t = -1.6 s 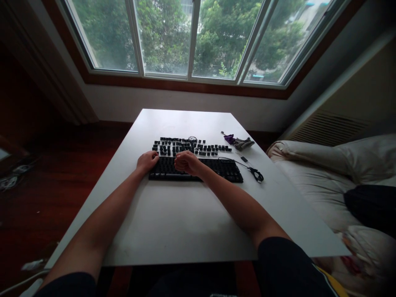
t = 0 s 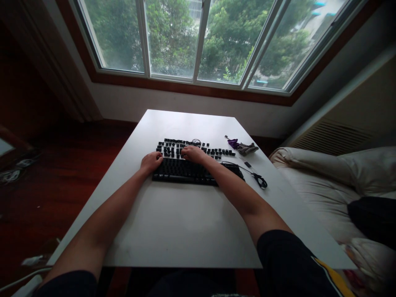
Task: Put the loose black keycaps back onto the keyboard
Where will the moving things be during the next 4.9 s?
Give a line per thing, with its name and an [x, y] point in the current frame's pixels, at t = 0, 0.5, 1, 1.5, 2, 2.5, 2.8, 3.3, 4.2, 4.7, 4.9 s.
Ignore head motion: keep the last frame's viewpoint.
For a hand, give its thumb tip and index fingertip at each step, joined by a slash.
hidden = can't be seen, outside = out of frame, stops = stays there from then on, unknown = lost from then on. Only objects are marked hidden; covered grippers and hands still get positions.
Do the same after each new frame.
small black keycap: [183, 157] [182, 168] [182, 172] [182, 172] [182, 172] [182, 172] [183, 172] [183, 172] hidden hidden hidden
small black keycap: [178, 156] [178, 156] [178, 156] [178, 156] [178, 156] [178, 156] [178, 156] [178, 156] [178, 156] [177, 168] [177, 170]
right hand: [185, 158]/[183, 156] [183, 171]/[182, 170] [184, 175]/[184, 174] [184, 175]/[184, 174] [185, 176]/[184, 174] [178, 167]/[185, 169] [178, 160]/[187, 164] [180, 154]/[186, 159] [179, 157]/[178, 155] [178, 172]/[176, 171] [178, 175]/[177, 174]

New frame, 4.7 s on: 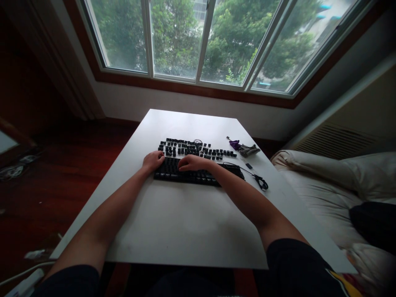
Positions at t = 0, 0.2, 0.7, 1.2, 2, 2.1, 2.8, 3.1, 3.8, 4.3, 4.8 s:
small black keycap: [174, 154] [174, 154] [174, 154] [174, 154] [174, 154] [174, 154] [174, 154] [173, 153] [174, 170] [173, 171] hidden
right hand: [181, 171]/[179, 170] [180, 173]/[179, 173] [181, 174]/[181, 173] [181, 175]/[181, 172] [168, 166]/[176, 172] [168, 163]/[176, 169] [175, 156]/[174, 152] [175, 155]/[174, 153] [175, 172]/[176, 171] [175, 174]/[175, 172] [168, 159]/[169, 162]

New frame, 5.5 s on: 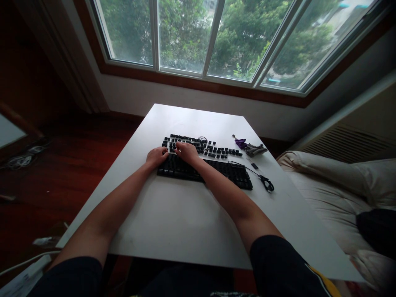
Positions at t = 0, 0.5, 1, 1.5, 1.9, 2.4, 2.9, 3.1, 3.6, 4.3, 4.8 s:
small black keycap: [175, 151] [175, 151] [175, 164] [174, 168] [174, 167] hidden hidden hidden hidden hidden hidden
small black keycap: [171, 150] [171, 150] [171, 150] [171, 150] [171, 150] [171, 150] [171, 150] [171, 150] [171, 155] [169, 167] hidden
left hand: [167, 154]/[168, 154] [167, 153]/[168, 153] [167, 154]/[168, 154] [167, 154]/[168, 153] [167, 154]/[168, 153] [167, 154]/[168, 153] [166, 150]/[167, 153] [164, 150]/[166, 151] [160, 149]/[162, 148] stops
right hand: [176, 150]/[177, 149] [176, 151]/[177, 148] [177, 169]/[177, 167] [177, 171]/[176, 168] [174, 162]/[177, 163] [172, 162]/[171, 162] [172, 152]/[172, 148] [172, 152]/[171, 148] [171, 158]/[170, 157] [171, 170]/[172, 168] [163, 154]/[170, 159]

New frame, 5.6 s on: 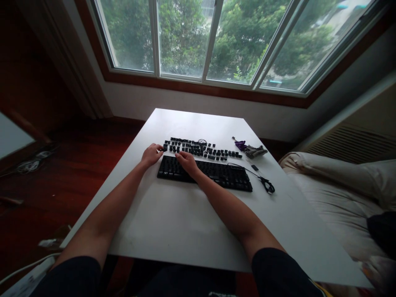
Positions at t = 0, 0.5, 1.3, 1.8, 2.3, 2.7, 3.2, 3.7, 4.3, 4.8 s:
wide black keycap: [161, 152] [165, 161] [165, 167] [164, 168] [163, 169] [163, 170] [165, 169] [165, 169] [165, 169] hidden
left hand: [163, 152]/[164, 150] [165, 163]/[166, 162] [164, 172]/[168, 166] [160, 171]/[164, 170] [160, 172]/[161, 170] [159, 172]/[160, 170] [160, 171]/[161, 170] [162, 168]/[164, 168] [171, 171]/[167, 165] [174, 158]/[171, 157]
right hand: [176, 154]/[183, 161] [175, 160]/[174, 161] [173, 160]/[175, 163] [166, 168]/[165, 168] [167, 172]/[168, 171] [164, 159]/[168, 165] [164, 160]/[169, 165] [170, 160]/[175, 165] [239, 156]/[238, 156] [251, 167]/[249, 168]

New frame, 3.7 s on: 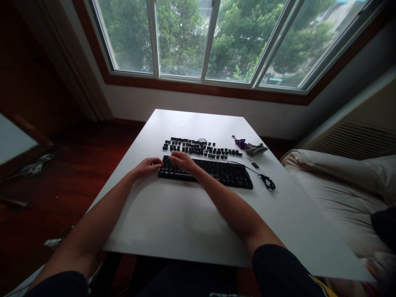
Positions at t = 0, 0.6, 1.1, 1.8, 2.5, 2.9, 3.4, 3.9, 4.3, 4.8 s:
black keycap: hidden [228, 157] [228, 157] [229, 157] [246, 172] [245, 171] [236, 167] [236, 168] [238, 168] [246, 173]
left hand: [162, 166]/[164, 166] [170, 168]/[167, 163] [174, 156]/[171, 155] stops
right hand: [169, 157]/[174, 162] [237, 153]/[237, 153] [249, 164]/[248, 165] [231, 157]/[230, 154] [248, 173]/[245, 173] [247, 174]/[244, 172] [237, 166]/[236, 167] [239, 172]/[235, 168] [241, 170]/[237, 166] [249, 175]/[244, 172]

